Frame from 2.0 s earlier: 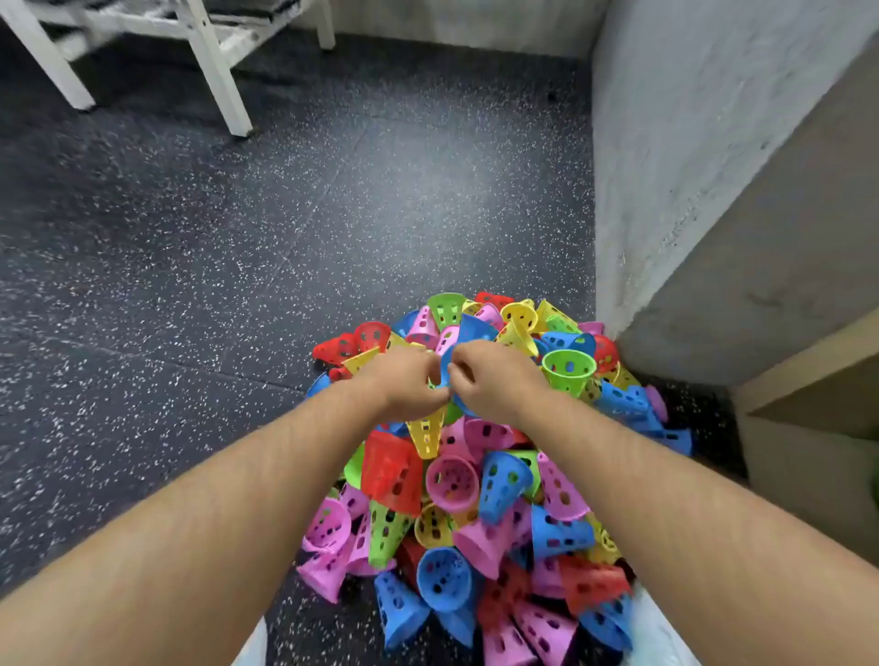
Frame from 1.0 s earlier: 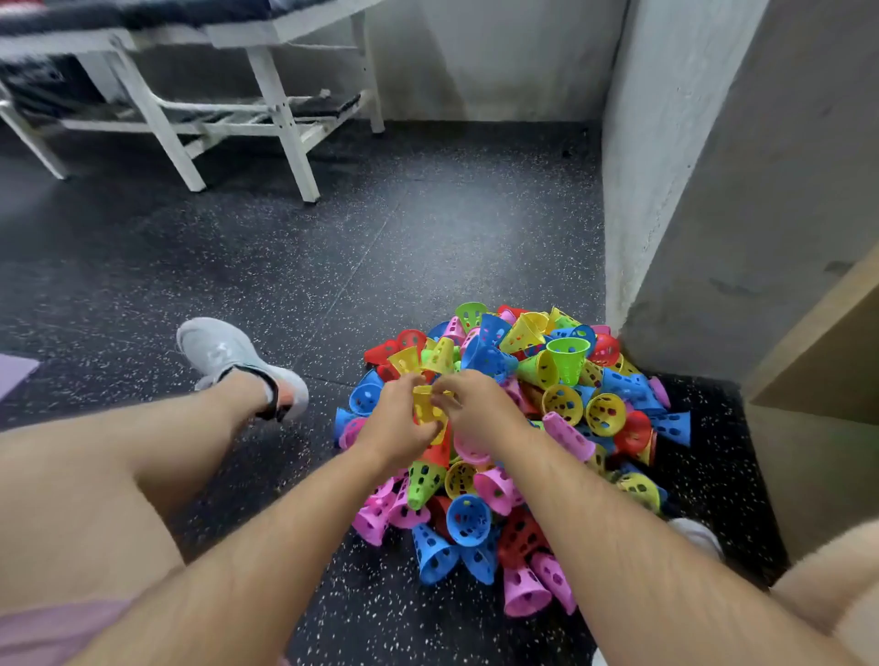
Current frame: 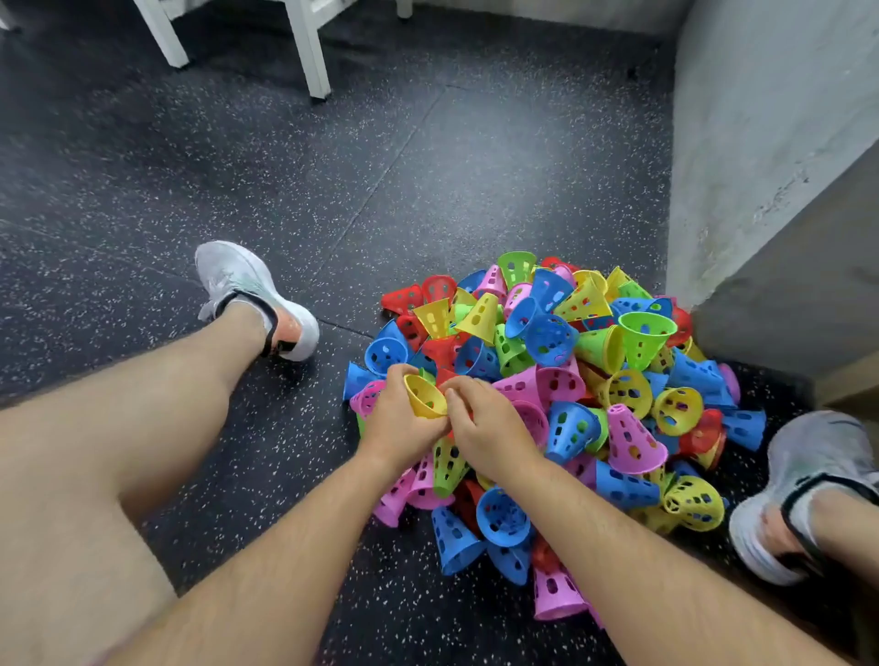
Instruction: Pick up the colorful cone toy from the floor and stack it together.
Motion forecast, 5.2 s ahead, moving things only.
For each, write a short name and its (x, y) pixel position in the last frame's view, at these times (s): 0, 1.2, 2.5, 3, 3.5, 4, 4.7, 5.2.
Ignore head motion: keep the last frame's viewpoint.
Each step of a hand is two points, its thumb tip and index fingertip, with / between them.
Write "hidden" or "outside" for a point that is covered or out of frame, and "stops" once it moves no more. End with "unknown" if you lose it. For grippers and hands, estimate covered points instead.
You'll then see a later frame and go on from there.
yellow perforated cone: (423, 400) (329, 399) (330, 382) (315, 403) hidden hidden hidden hidden
pink perforated cone: (368, 401) (361, 399) (377, 357) (324, 388) (326, 434) (322, 429) hidden hidden
green perforated cone: hidden (324, 416) (324, 416) (321, 420) (319, 424) (331, 411) (330, 383) (331, 424)
left hand: (455, 412)/(422, 377) (348, 432)/(329, 387) (355, 409)/(335, 372) (347, 419)/(327, 385) (337, 472)/(337, 416) (333, 465)/(330, 410) (366, 420)/(360, 378) (371, 456)/(352, 408)
right hand: (450, 391)/(439, 388) (357, 392)/(372, 410) (384, 365)/(379, 358) (334, 398)/(333, 393) (370, 429)/(362, 434) (376, 419)/(375, 408) (337, 401)/(353, 394) (384, 427)/(394, 444)

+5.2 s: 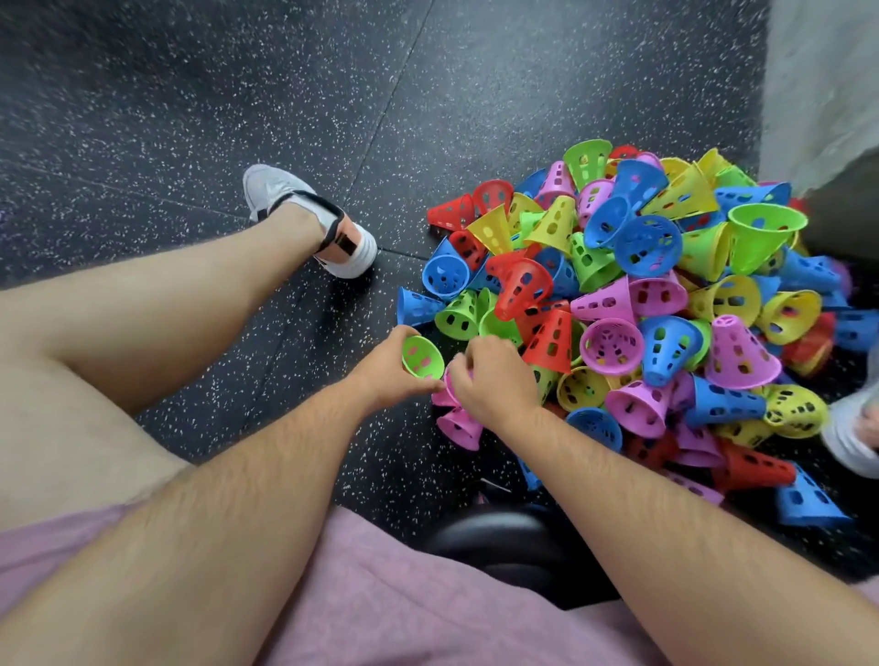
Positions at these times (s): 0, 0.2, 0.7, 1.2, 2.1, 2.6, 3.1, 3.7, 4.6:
pink perforated cone: (446, 391) (455, 379) (448, 357) (433, 373) (411, 364) hidden hidden hidden hidden
pink perforated cone: (461, 427) (461, 427) (461, 427) (461, 427) (456, 347) (440, 347) (467, 327) (475, 327) hidden
red perforated cone: (523, 288) (523, 288) (523, 288) (523, 288) (523, 288) (523, 288) (516, 286) (506, 300) (460, 345)
left hand: (448, 385)/(419, 337) (442, 388)/(417, 340) (438, 397)/(415, 347) (464, 396)/(445, 352) (432, 392)/(411, 343) (469, 372)/(443, 334) (499, 351)/(469, 310) (514, 354)/(482, 309) (488, 370)/(461, 327)
right hand: (463, 356)/(475, 372) (439, 384)/(462, 388) (473, 357)/(479, 362) (471, 382)/(465, 371) (479, 368)/(475, 361) (461, 359)/(459, 345) (529, 274)/(543, 254) (537, 284)/(531, 282) (508, 334)/(503, 320)

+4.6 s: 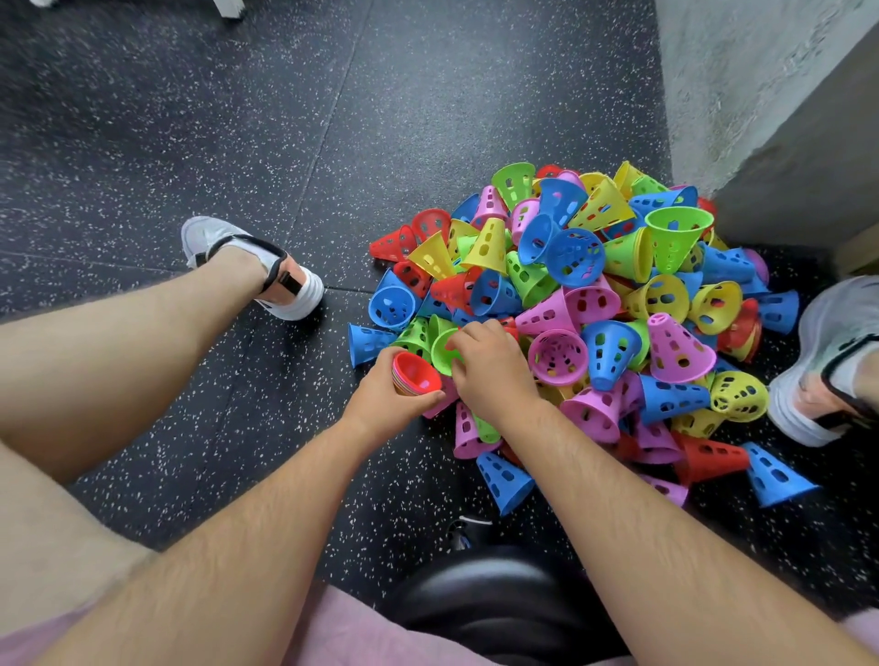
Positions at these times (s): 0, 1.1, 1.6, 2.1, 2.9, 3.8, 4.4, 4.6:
red perforated cone: (416, 373) (398, 362) hidden hidden hidden hidden hidden hidden
green perforated cone: (446, 352) (418, 339) (380, 358) (335, 359) hidden hidden hidden hidden
blue perforated cone: (368, 345) (368, 345) (368, 345) (349, 333) (352, 330) (367, 341) hidden hidden
blue perforated cone: (391, 306) (391, 306) (391, 306) (391, 306) (391, 306) (385, 289) (360, 334) (355, 326)
left hand: (444, 396)/(412, 356) (438, 380)/(404, 337) (414, 376)/(380, 346) (363, 374)/(330, 352) (384, 341)/(346, 313) (394, 357)/(359, 326) (379, 357)/(352, 321) (383, 336)/(356, 317)
right hand: (458, 357)/(451, 344) (427, 344)/(436, 341) (399, 344)/(394, 349) (361, 348)/(349, 340) (365, 327)/(370, 319) (409, 313)/(404, 309) (371, 344)/(364, 335) (373, 322)/(368, 313)

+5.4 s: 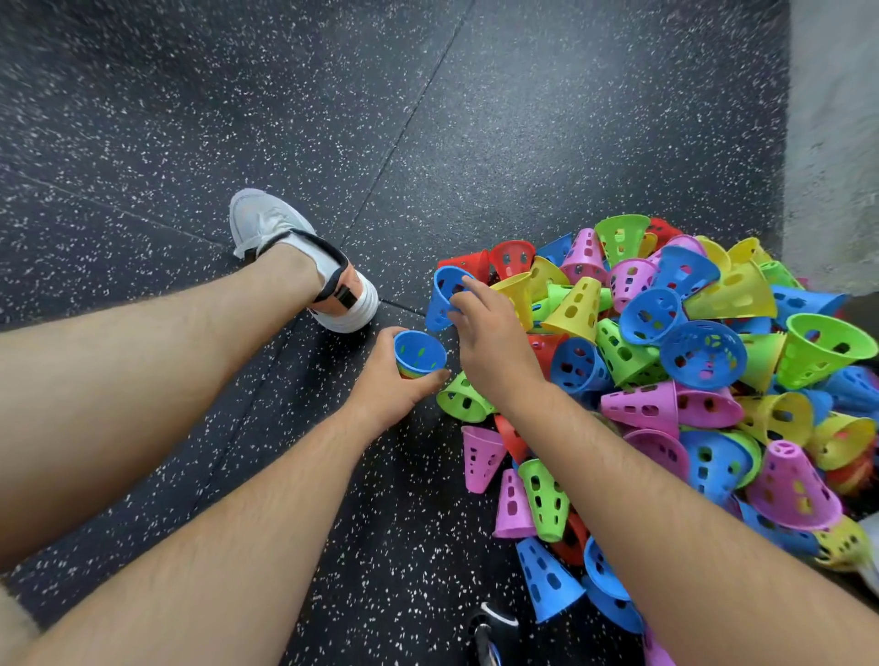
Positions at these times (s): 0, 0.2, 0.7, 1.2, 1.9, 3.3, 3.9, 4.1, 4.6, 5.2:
blue perforated cone: (446, 297) (430, 330) (423, 309) (426, 300) hidden hidden hidden hidden hidden hidden
red perforated cone: (468, 265) (468, 265) (468, 265) (457, 265) (424, 299) hidden hidden hidden hidden hidden
red perforated cone: (480, 314) (480, 314) (480, 314) (480, 314) hidden (569, 263) (537, 307) (535, 284) (541, 277) (512, 342)
yellow perforated cone: (575, 309) (575, 309) (575, 309) (575, 309) (575, 309) hidden hidden hidden (558, 294) (560, 311)
left hand: (444, 377)/(414, 341) (447, 378)/(414, 340) (451, 333)/(417, 297) (451, 326)/(417, 288) (457, 323)/(426, 290) (580, 322)/(544, 259) (543, 349)/(531, 300) (547, 324)/(532, 285) (552, 314)/(535, 270) (536, 372)/(507, 332)
right hand: (460, 318)/(458, 315) (443, 345)/(439, 340) (467, 275)/(469, 262) (473, 278)/(467, 273) (448, 308)/(434, 302) (574, 297)/(559, 285) (558, 335)/(542, 294) (552, 309)/(542, 275) (587, 296)/(561, 267) (547, 352)/(568, 347)

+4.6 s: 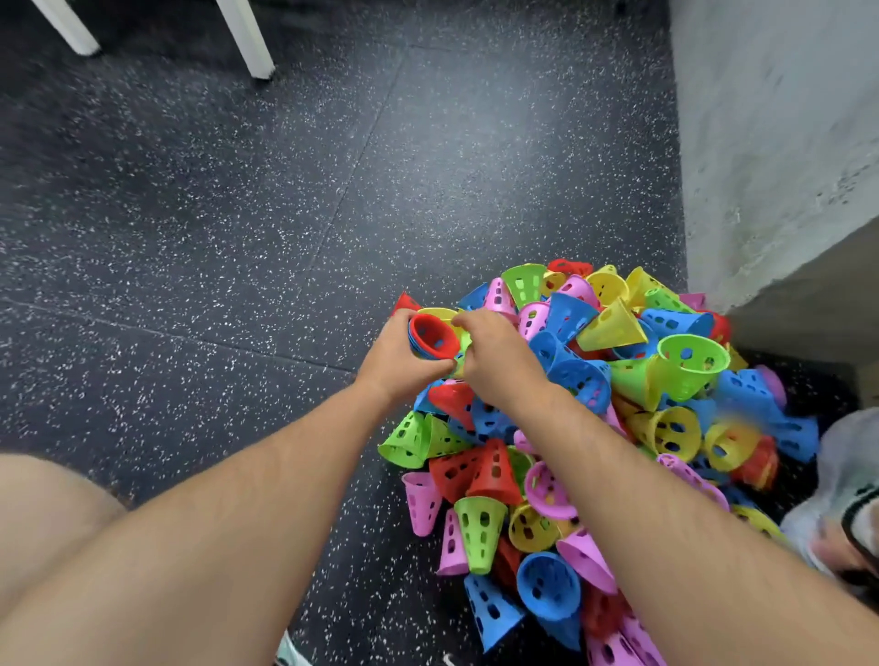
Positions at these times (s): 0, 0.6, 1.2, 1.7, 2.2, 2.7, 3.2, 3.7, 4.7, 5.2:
red perforated cone: (434, 336) (418, 395) (410, 395) (423, 396) hidden hidden hidden hidden hidden hidden
yellow perforated cone: (463, 343) (472, 356) (468, 347) (441, 349) (416, 410) (412, 413) (391, 416) hidden hidden hidden
red perforated cone: (453, 402) (453, 402) (453, 402) (453, 402) (452, 404) (440, 394) (407, 422) (353, 452) (371, 442) hidden
green perforated cone: (405, 441) (405, 441) (405, 441) (405, 441) hidden hidden hidden (399, 441) (395, 410) (373, 417)
left hand: (453, 365)/(433, 328) (445, 418)/(419, 386) (429, 424)/(411, 387) (449, 424)/(425, 381) (435, 453)/(407, 411) (432, 455)/(405, 415) (425, 458)/(403, 420) (376, 486)/(350, 449) (409, 472)/(398, 434) (362, 487)/(368, 425)
right hand: (473, 348)/(452, 324) (454, 399)/(476, 390) (485, 384)/(483, 366) (473, 345)/(465, 336) (461, 403)/(479, 402) (459, 395)/(463, 397) (432, 441)/(427, 426) (409, 457)/(395, 447) (391, 456)/(406, 421) (409, 464)/(414, 419)

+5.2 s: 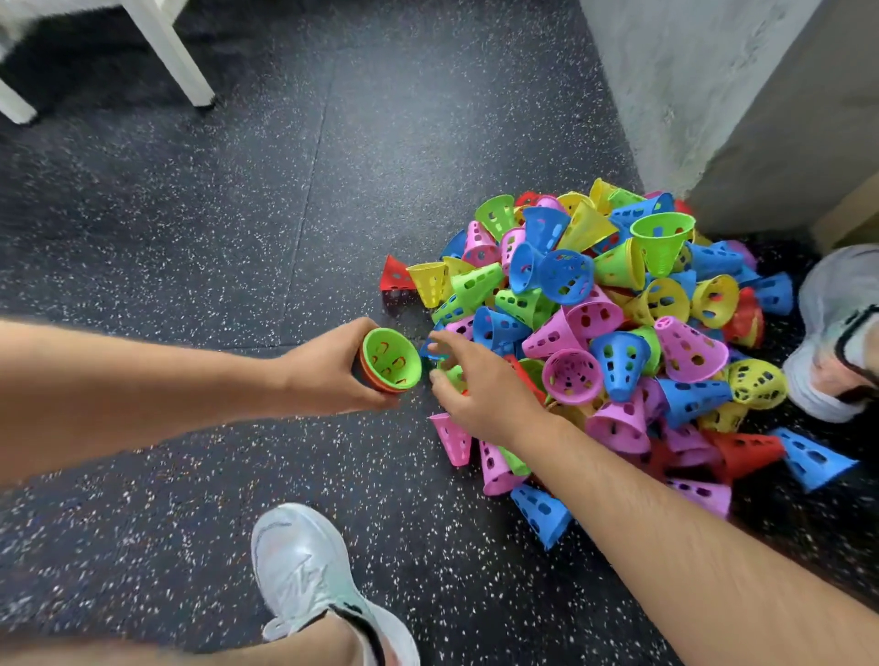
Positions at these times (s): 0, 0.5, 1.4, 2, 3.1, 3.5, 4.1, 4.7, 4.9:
green perforated cone: (390, 360) (408, 394) (392, 401) hidden hidden hidden hidden hidden hidden
pink perforated cone: (452, 438) (448, 439) (407, 341) (392, 399) (405, 442) hidden hidden hidden hidden
pink perforated cone: (496, 471) (496, 471) (496, 471) (496, 471) (402, 412) (414, 458) (417, 427) (420, 417) hidden
green perforated cone: (516, 464) (516, 464) (516, 464) (516, 464) (516, 464) (458, 464) (472, 414) (434, 386) (421, 409)
left hand: (398, 405)/(390, 351) (416, 439)/(406, 384) (402, 449)/(397, 397) (406, 452)/(390, 394) (427, 468)/(408, 414) (430, 499)/(412, 444) (437, 466)/(411, 418) (441, 451)/(419, 405) (440, 447)/(416, 384)
right hand: (436, 376)/(430, 340) (458, 415)/(457, 414) (434, 370)/(431, 361) (429, 396)/(419, 378) (421, 415)/(417, 407) (465, 465)/(454, 437) (483, 430)/(482, 424) (452, 399)/(451, 389) (427, 433)/(432, 394)

